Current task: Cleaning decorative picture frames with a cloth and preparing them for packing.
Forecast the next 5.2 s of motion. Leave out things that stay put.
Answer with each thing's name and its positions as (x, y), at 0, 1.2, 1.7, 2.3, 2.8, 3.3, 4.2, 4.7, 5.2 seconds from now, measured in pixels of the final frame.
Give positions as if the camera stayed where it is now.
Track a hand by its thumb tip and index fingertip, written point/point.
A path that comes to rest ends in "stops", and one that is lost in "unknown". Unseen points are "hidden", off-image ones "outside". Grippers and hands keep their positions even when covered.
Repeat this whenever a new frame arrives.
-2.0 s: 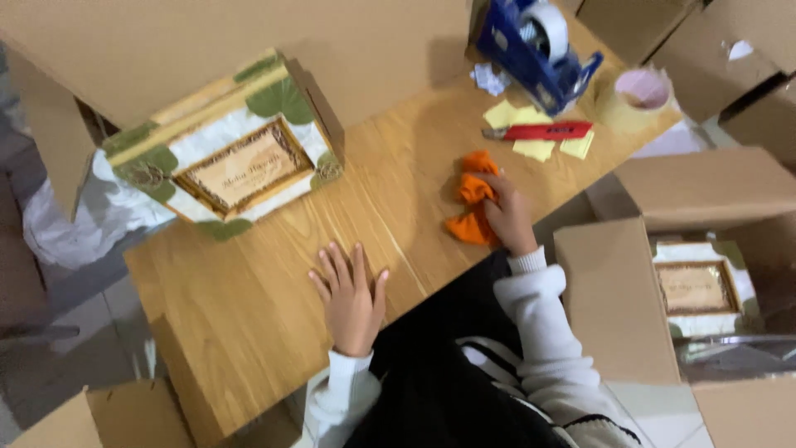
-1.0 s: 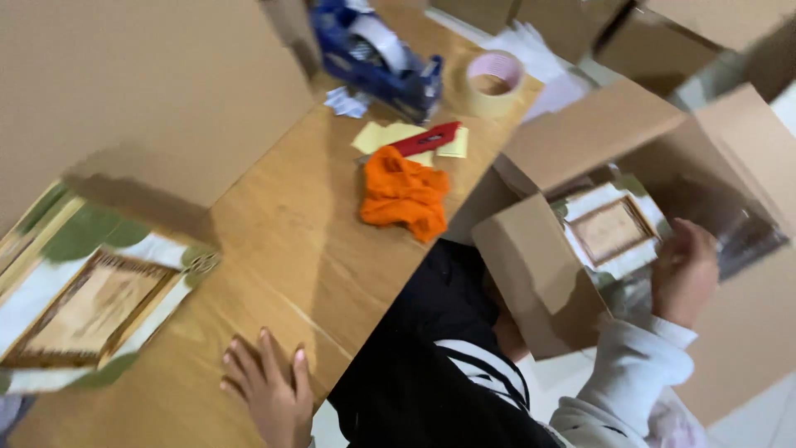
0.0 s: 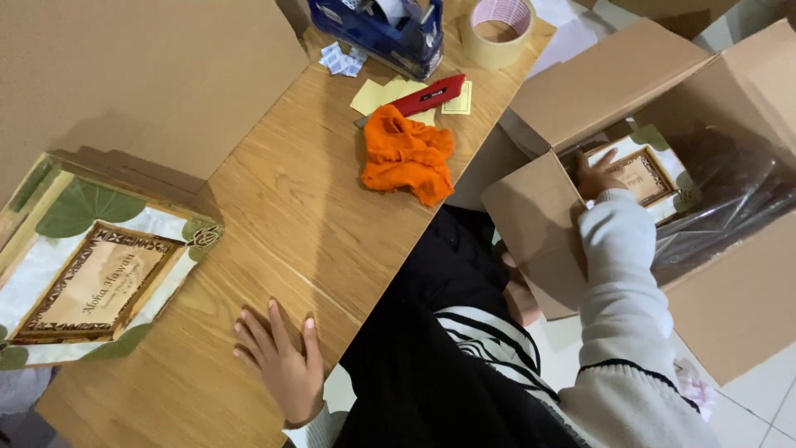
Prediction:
orange cloth: (407, 156) (407, 156) (407, 156) (407, 156) (394, 150) (331, 201) (356, 196) (341, 247) (310, 213)
green and white picture frame: (634, 182) (422, 202) (228, 398) (257, 310) (244, 326) (235, 317) (213, 336) (214, 338) (230, 340)
left hand: (309, 324)/(269, 302) (306, 329)/(266, 307) (193, 440)/(192, 375) (242, 397)/(216, 385) (324, 378)/(252, 373) (347, 364)/(254, 359) (337, 351)/(251, 334) stops
right hand: (577, 180)/(577, 152) (672, 221)/(732, 202) (395, 391)/(379, 406) (373, 233)/(353, 217) (421, 168)/(401, 145) (366, 208)/(336, 192) (388, 200)/(365, 200) (396, 240)/(336, 248) (338, 213)/(310, 199)

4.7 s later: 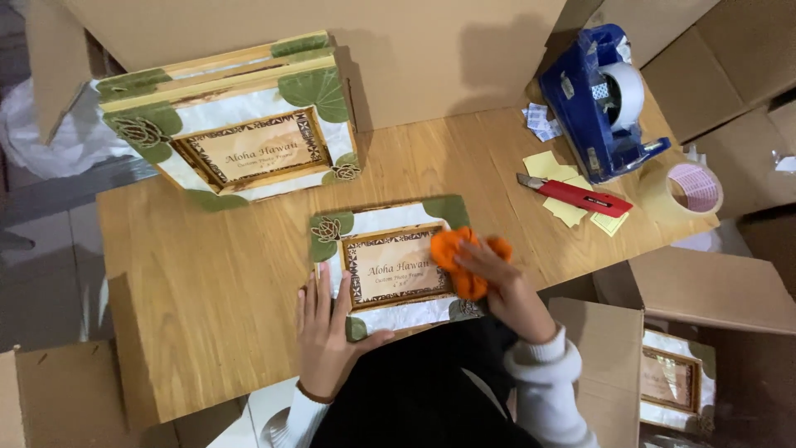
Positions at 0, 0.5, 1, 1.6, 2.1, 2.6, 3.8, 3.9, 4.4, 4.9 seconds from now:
orange cloth: (465, 260) (458, 215) (363, 239) (420, 235) (382, 289) (364, 318) (366, 322) (369, 321) (390, 301) (381, 314)
left hand: (395, 335)/(347, 273) (396, 339)/(350, 276) (397, 335)/(353, 281) (400, 341)/(356, 277) (394, 361)/(336, 282) (350, 327)/(343, 302) (363, 322)/(351, 297) (359, 328)/(359, 296) (340, 342)/(365, 293) (362, 317)/(369, 323)
right hand: (500, 286)/(455, 256) (470, 230)/(458, 204) (374, 261)/(336, 238) (454, 252)/(426, 219) (414, 312)/(383, 284) (427, 281)/(414, 258) (399, 364)/(389, 329) (393, 340)/(397, 328) (398, 311)/(435, 261) (403, 330)/(381, 283)

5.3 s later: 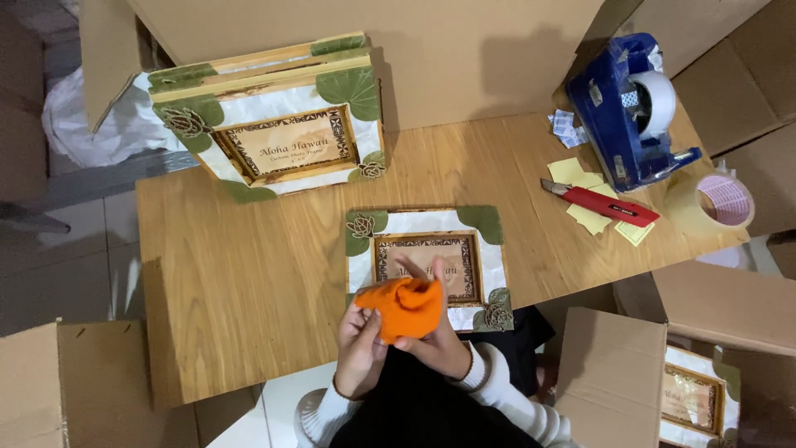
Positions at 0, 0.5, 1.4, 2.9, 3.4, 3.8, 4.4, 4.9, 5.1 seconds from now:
orange cloth: (402, 309) (396, 312) (387, 357) (407, 207) (359, 236) (375, 314) (403, 291) (390, 318) (442, 302)
green and white picture frame: (427, 270) (427, 270) (427, 270) (425, 261) stops
left hand: (377, 309)/(377, 287) (375, 313)/(374, 295) (378, 322)/(351, 278) (411, 339)/(367, 271) (410, 338)/(329, 278) (374, 305)/(335, 273) (353, 339)/(347, 264) (371, 300)/(356, 262) (375, 301)/(363, 263)
right hand: (402, 342)/(436, 254) (408, 346)/(400, 278) (390, 374)/(368, 343) (432, 230)/(396, 198) (362, 261)/(338, 248) (386, 321)/(367, 334) (422, 306)/(394, 289) (397, 331)/(388, 340) (443, 311)/(435, 320)

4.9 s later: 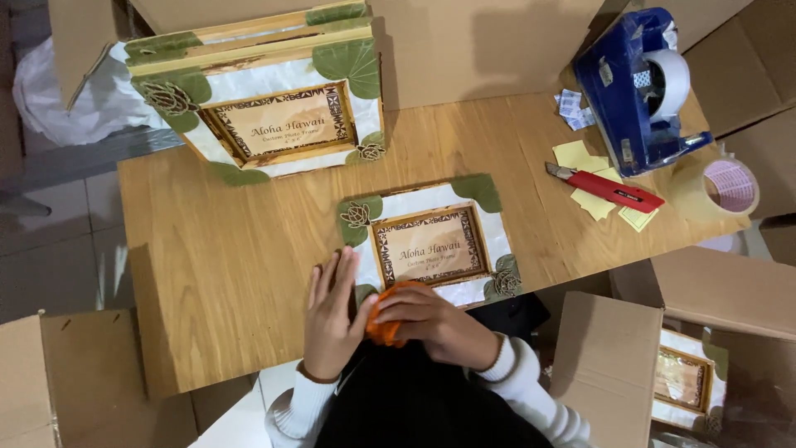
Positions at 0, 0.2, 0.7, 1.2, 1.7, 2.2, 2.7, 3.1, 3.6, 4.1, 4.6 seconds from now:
orange cloth: (391, 314) (445, 297) (451, 294) (509, 264) (522, 286) (477, 236) (449, 257) (400, 243) (392, 268) (386, 266) (454, 274)
left hand: (371, 294)/(354, 255) (375, 295)/(362, 256) (376, 294)/(376, 261) (375, 294)/(375, 263) (375, 294)/(374, 263) (375, 295)/(375, 263) (377, 292)/(378, 261) (378, 293)/(376, 261) (385, 301)/(351, 251) (414, 332)/(357, 254) (418, 328)/(363, 257)
right hand: (398, 327)/(389, 336) (446, 306)/(438, 316) (460, 306)/(452, 318) (529, 267)/(501, 262) (539, 295)/(514, 288) (496, 246)/(475, 231) (455, 277)/(444, 259) (411, 262)/(387, 231) (396, 275)/(387, 268) (388, 277)/(387, 268) (460, 290)/(454, 277)

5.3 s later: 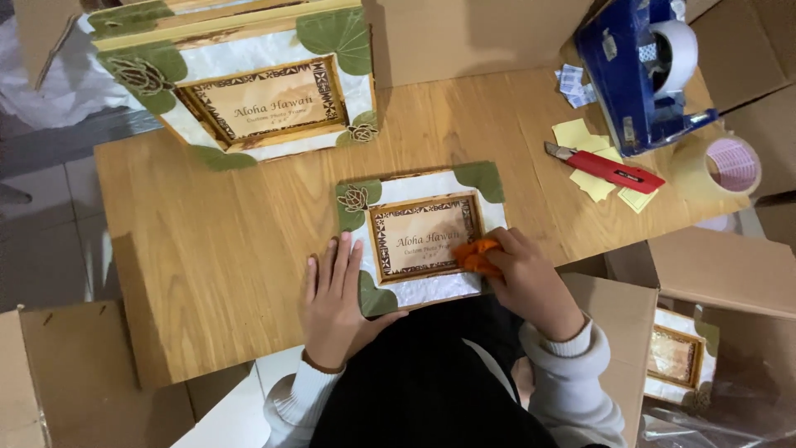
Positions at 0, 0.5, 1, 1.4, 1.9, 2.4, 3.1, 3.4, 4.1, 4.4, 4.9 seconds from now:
orange cloth: (479, 258) (446, 208) (416, 224) (443, 216) (401, 269) (395, 255) (477, 236) (453, 263) (408, 255) (454, 230) (381, 244)
right hand: (488, 272)/(483, 263) (442, 215)/(426, 199) (431, 238)/(404, 223) (438, 236)/(432, 205) (406, 273)/(384, 272) (404, 259)/(381, 260) (457, 244)/(457, 239) (473, 271)/(449, 257) (412, 278)/(381, 261) (452, 249)/(440, 234) (406, 248)/(375, 235)

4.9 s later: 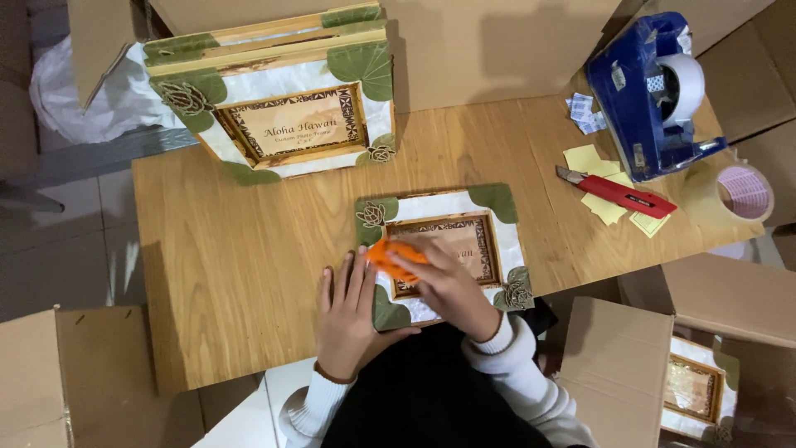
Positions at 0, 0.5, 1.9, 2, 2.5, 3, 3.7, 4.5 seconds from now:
orange cloth: (396, 259) (447, 282) (441, 259) (436, 228) (462, 227) (459, 290) (435, 280) (404, 285)
right hand: (419, 264)/(390, 250) (464, 288)/(437, 283) (432, 269)/(430, 263) (428, 249)/(426, 225) (480, 252)/(446, 234) (473, 289)/(451, 284) (427, 297)/(429, 275) (410, 297)/(395, 281)

